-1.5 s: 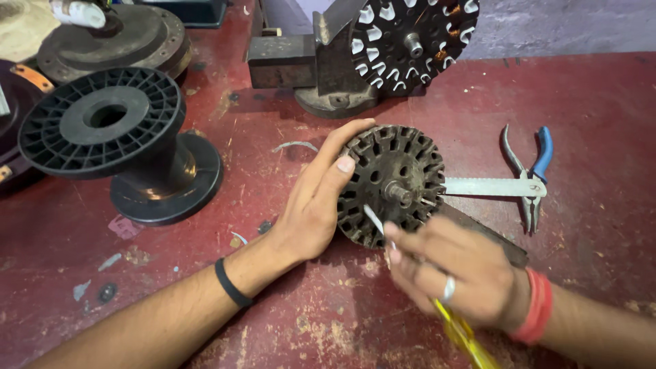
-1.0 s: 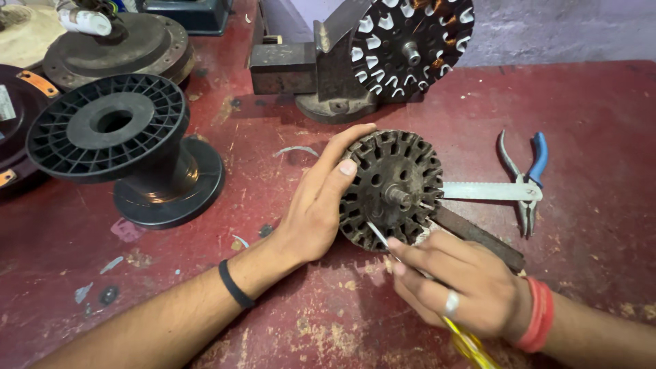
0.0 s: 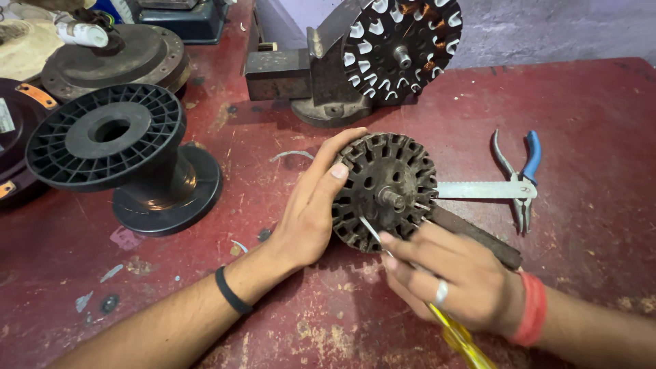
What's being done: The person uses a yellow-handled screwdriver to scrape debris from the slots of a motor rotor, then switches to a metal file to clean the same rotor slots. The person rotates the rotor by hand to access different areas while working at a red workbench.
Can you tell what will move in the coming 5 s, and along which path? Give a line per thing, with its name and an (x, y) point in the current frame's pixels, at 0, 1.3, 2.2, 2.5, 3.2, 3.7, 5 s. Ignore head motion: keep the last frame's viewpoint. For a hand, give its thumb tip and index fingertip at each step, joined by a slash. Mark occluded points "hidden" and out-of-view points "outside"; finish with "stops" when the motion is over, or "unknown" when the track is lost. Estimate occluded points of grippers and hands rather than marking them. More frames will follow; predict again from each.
slotted metal motor rotor: (384, 193) (389, 188) (393, 185) (396, 186) (391, 188) stops
yellow-handled screwdriver: (433, 307) (523, 129) (546, 147) stops
flat serrated metal file blade: (486, 190) (486, 190) (486, 190) (484, 194) (486, 240) (421, 242) (415, 242)
left hand: (343, 165)/(365, 131) (369, 197)/(365, 124) (364, 191)/(369, 126) (365, 184)/(368, 128) (352, 168)/(358, 136) (343, 174)/(354, 124) (345, 155)/(363, 130)
right hand: (388, 255)/(405, 262) (527, 137)/(525, 126) (490, 167)/(486, 148) (461, 207)/(451, 178) (445, 228)/(436, 206) (406, 267)/(386, 226) (399, 262)/(372, 229)

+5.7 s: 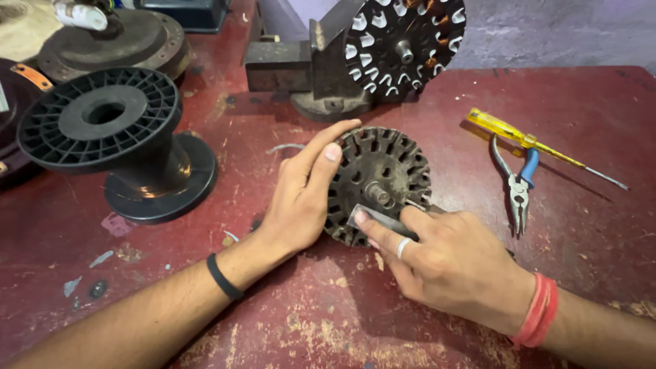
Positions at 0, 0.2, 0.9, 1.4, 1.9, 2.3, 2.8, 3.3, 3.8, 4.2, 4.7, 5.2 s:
slotted metal motor rotor: (376, 187) (376, 187) (376, 189) (376, 189) (374, 188) (374, 187) (375, 185) (376, 186) (377, 182) (369, 187) (345, 159) (350, 148)
flat serrated metal file blade: (397, 228) (414, 233) (403, 231) (417, 235) (401, 231) (411, 251) (397, 239) (395, 239) (401, 261) (466, 202) (430, 224) (396, 225)
left hand: (335, 148)/(356, 126) (335, 146)/(354, 121) (334, 150)/(355, 127) (334, 148)/(356, 124) (331, 149)/(353, 126) (330, 148)/(351, 125) (330, 147)/(351, 124) (332, 147)/(353, 124) (329, 150)/(346, 121) (357, 162)/(334, 128) (332, 146)/(311, 100) (339, 122)/(333, 89)
right hand: (397, 257)/(364, 219) (401, 257)/(367, 222) (398, 261)/(368, 227) (404, 257)/(371, 224) (391, 258)/(365, 223) (384, 259)/(366, 228) (380, 262)/(359, 234) (377, 265)/(357, 234) (385, 267)/(360, 232) (446, 211)/(448, 171) (421, 240)/(409, 200) (386, 233)/(379, 201)

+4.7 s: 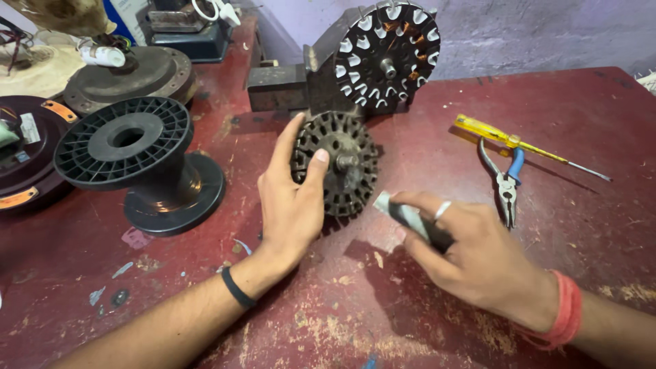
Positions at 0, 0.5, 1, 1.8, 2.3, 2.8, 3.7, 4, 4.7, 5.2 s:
flat serrated metal file blade: (416, 221) (385, 224) (378, 226) (380, 218) (378, 222) (378, 226) (392, 239) (386, 230) (388, 222) (397, 238)
left hand: (322, 153)/(303, 113) (328, 131)/(324, 102) (315, 146)/(315, 108) (315, 147)/(312, 107) (315, 147)/(312, 109) (316, 149)/(313, 109) (324, 146)/(309, 113) (321, 148)/(316, 116) stops
right hand: (408, 236)/(396, 200) (376, 231)/(369, 202) (366, 225)/(360, 198) (360, 215)/(364, 207) (363, 217)/(364, 206) (367, 223)/(373, 210) (382, 244)/(372, 212) (380, 239)/(372, 218) (367, 222)/(367, 195) (375, 238)/(369, 211)

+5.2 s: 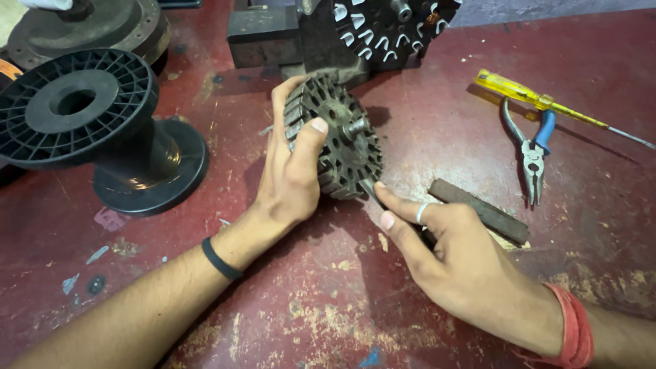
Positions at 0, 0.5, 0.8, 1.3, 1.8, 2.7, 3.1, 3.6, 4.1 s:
flat serrated metal file blade: (408, 221) (405, 217) (404, 214) (401, 212) (404, 209) (407, 187) (402, 192) (405, 201) (394, 192)
right hand: (384, 222)/(376, 190) (372, 202)/(365, 168) (374, 204)/(365, 171) (381, 206)/(374, 181) (379, 211)/(369, 181) (391, 193)/(384, 169) (385, 197)/(368, 170) (378, 204)/(363, 174) (375, 193)/(364, 166)

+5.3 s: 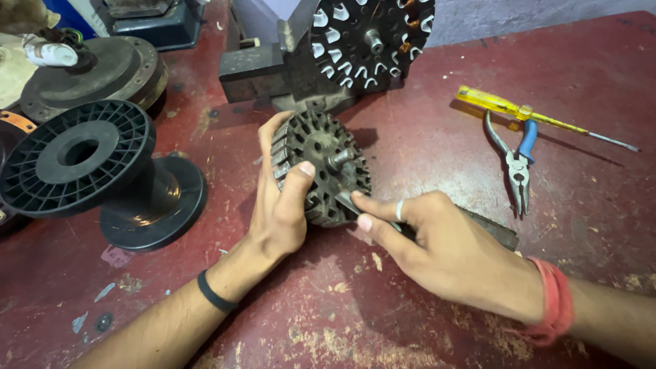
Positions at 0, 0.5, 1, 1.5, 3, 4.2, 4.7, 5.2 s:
flat serrated metal file blade: (390, 223) (388, 223) (379, 213) (381, 218) (383, 221) (389, 222) (384, 215) (390, 224)
right hand: (362, 224)/(354, 200) (357, 221)/(348, 194) (358, 217)/(343, 185) (358, 219)/(343, 192) stops

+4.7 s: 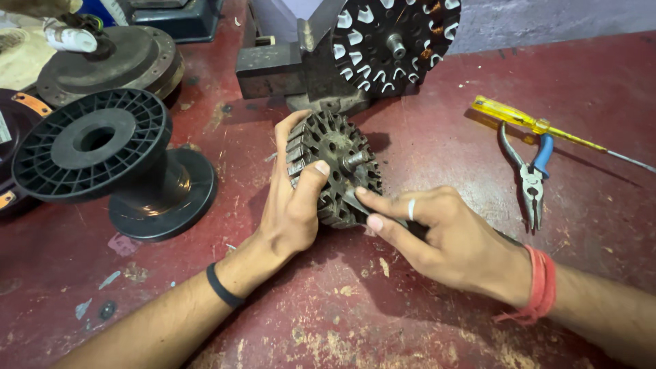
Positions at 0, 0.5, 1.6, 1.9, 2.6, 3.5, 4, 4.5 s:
flat serrated metal file blade: (396, 220) (401, 230) (392, 217) (391, 216) (401, 220) (402, 219) (397, 236) (397, 229)

